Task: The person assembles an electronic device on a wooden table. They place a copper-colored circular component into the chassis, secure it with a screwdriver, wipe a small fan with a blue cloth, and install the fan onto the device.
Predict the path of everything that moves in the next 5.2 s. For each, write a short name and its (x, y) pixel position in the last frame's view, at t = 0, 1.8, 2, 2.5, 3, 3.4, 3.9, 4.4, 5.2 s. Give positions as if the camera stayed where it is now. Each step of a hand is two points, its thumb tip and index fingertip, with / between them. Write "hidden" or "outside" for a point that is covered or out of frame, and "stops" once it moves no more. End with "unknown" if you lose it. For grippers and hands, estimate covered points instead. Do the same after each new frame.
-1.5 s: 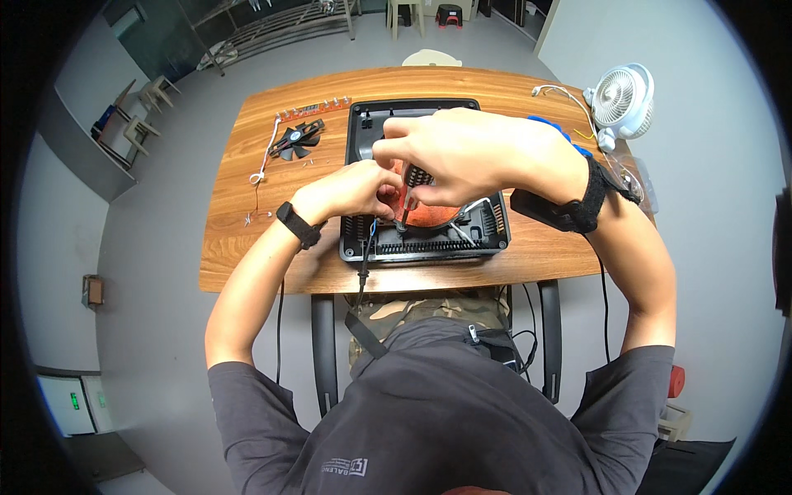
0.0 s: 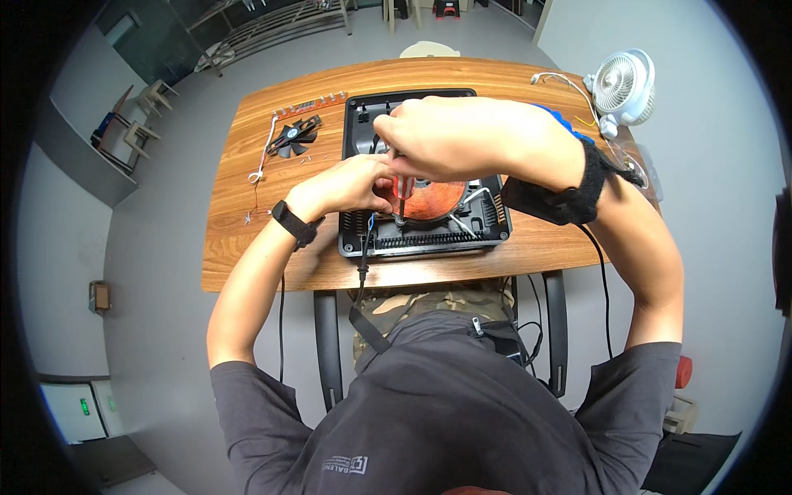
red and white screwdriver: (403, 181) (416, 134) (448, 109) (497, 96) (500, 100) (499, 106) (500, 111) (503, 113) (494, 117)
left hand: (387, 211)/(403, 185) (292, 186)/(291, 185) (326, 154)/(324, 154) (437, 140)/(432, 136) (445, 147)/(437, 135) (447, 151)/(437, 139) (450, 161)/(446, 139) (433, 174)/(445, 150) (435, 178)/(447, 155)
right hand: (399, 168)/(410, 143) (406, 127)/(423, 98) (446, 96)/(467, 74) (503, 89)/(513, 74) (508, 93)/(516, 79) (505, 97)/(513, 84) (505, 105)/(516, 90) (508, 107)/(518, 91) (496, 112)/(508, 96)

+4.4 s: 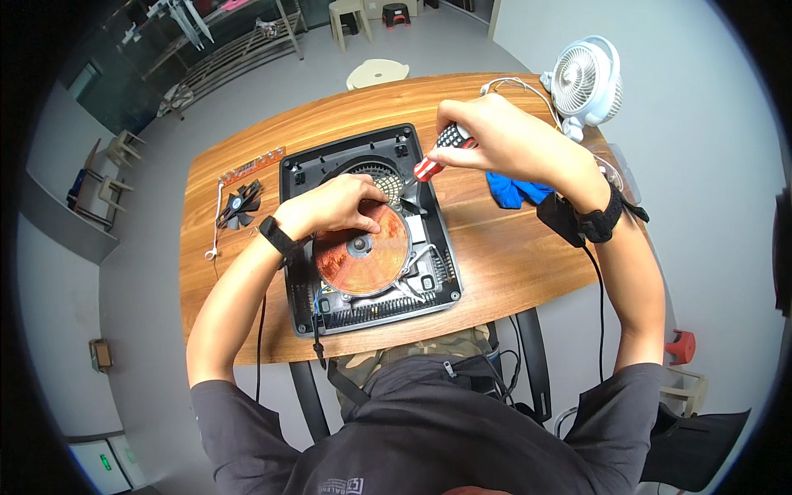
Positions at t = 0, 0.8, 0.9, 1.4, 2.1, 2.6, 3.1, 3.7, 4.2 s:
red and white screwdriver: (432, 165) (421, 172) (421, 172) (420, 173) (409, 177) (396, 173) (393, 174) (399, 175) (390, 175)
right hand: (434, 158)/(447, 131) (422, 167)/(437, 139) (422, 168)/(436, 139) (419, 166)/(433, 140) (405, 174)/(420, 143) (395, 164)/(405, 141) (387, 165)/(384, 147) (396, 166)/(389, 142) (390, 163)/(385, 145)

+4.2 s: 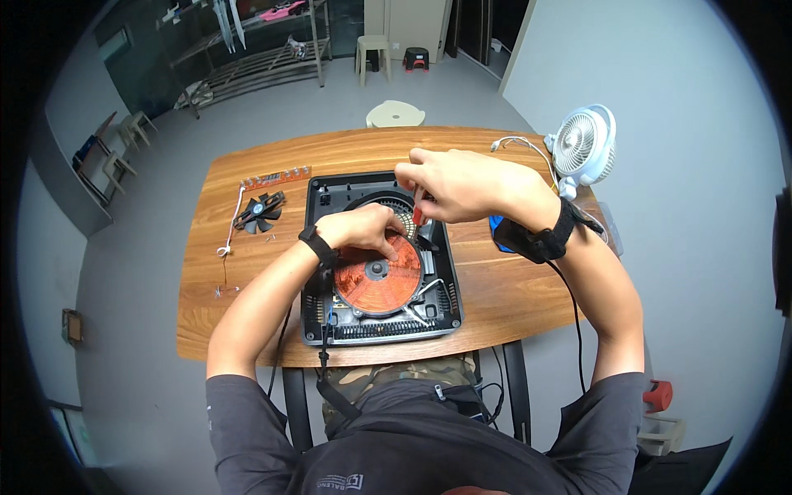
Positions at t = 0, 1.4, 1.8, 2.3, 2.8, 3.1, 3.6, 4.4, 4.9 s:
right hand: (422, 199)/(419, 183) (418, 193)/(434, 173) (426, 207)/(424, 184) (431, 201)/(425, 181) (426, 188)/(426, 172) (429, 192)/(433, 180) (435, 199)/(437, 183) (436, 199)/(448, 181) (425, 206)/(445, 182)

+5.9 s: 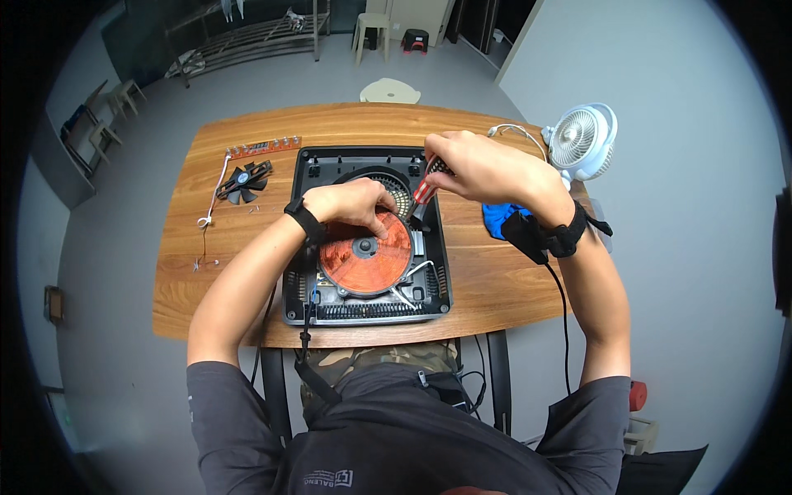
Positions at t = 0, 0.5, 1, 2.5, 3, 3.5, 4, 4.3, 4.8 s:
red and white screwdriver: (426, 189) (424, 193) (425, 195) (455, 158) (476, 172) (468, 179) (458, 202) (456, 209) (456, 213)
blue cloth: (500, 219) (500, 219) (500, 219) (500, 219) (500, 219) (500, 219) (500, 219) (500, 219) (509, 202)
left hand: (382, 239)/(393, 212) (380, 240)/(392, 213) (380, 239)/(390, 211) (381, 236)/(389, 207) (364, 214)/(373, 195) (221, 195)/(222, 191) (218, 194)/(216, 186) (232, 189)/(232, 172) (246, 188)/(245, 172)
right hand: (429, 181)/(437, 159) (425, 194)/(431, 169) (425, 196)/(448, 176) (461, 157)/(477, 138) (484, 175)/(498, 169) (472, 182)/(486, 181) (461, 217)/(477, 210) (454, 227)/(471, 218) (494, 193)/(504, 182)

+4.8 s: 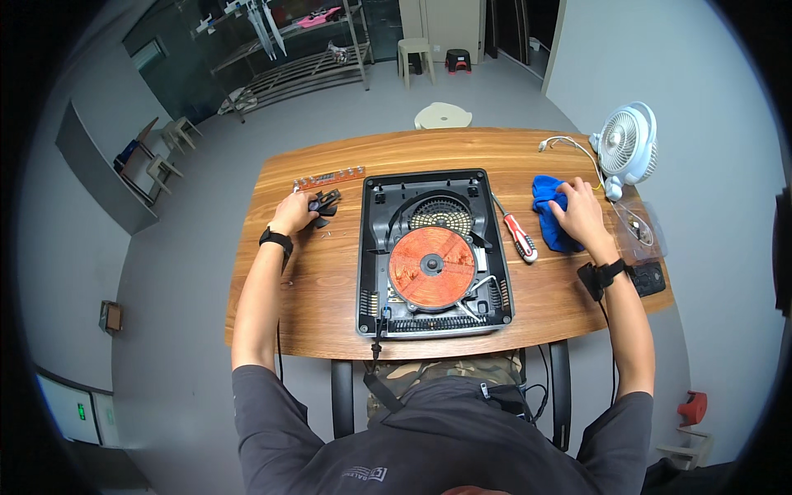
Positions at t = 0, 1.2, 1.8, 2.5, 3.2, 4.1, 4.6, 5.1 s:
small black cooling fan: (321, 207) (316, 184) (372, 167) (311, 148) (324, 151) (463, 148) (456, 162) (448, 175)
blue cloth: (556, 214) (575, 227) (432, 193) (406, 202) (412, 198) (524, 209) (526, 217) (526, 201)
left hand: (316, 215)/(314, 200) (318, 192)/(309, 173) (377, 177)/(372, 153) (314, 158)/(303, 132) (327, 160)/(315, 137) (459, 165)/(457, 131) (459, 183)/(452, 148) (449, 192)/(446, 158)
right hand: (550, 207)/(559, 195) (555, 200)/(561, 177) (399, 154)/(413, 113) (382, 166)/(399, 120) (389, 167)/(405, 119) (469, 159)/(473, 114) (473, 170)/(479, 130) (499, 139)/(505, 128)

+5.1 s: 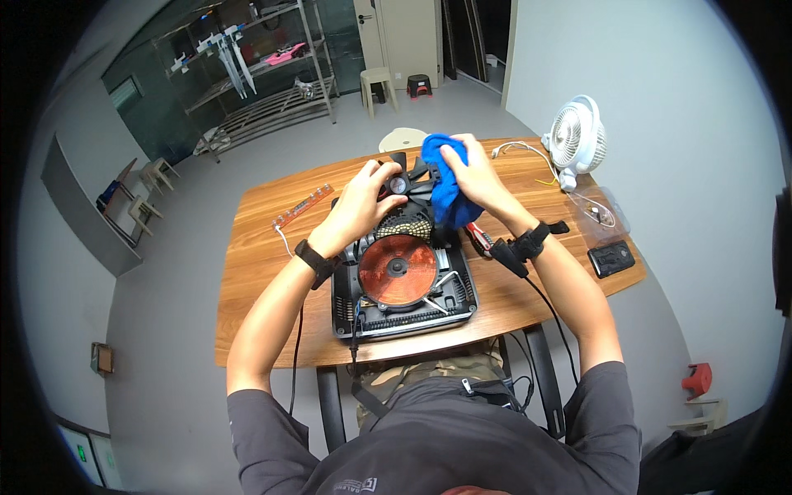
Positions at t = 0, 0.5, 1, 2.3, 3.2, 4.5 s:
small black cooling fan: (401, 184) (406, 188) (383, 194) (377, 181) (400, 154) (382, 190)
blue cloth: (449, 182) (440, 197) (417, 181) (418, 190) (428, 192) (418, 203)
left hand: (403, 200)/(398, 170) (408, 202)/(406, 176) (391, 202)/(387, 174) (379, 184)/(380, 165) (402, 177)/(367, 160) (394, 207)/(391, 195)
right hand: (442, 147)/(449, 138) (422, 183)/(420, 151) (402, 210)/(398, 164) (401, 192)/(389, 157) (427, 166)/(422, 146) (399, 195)/(395, 172)

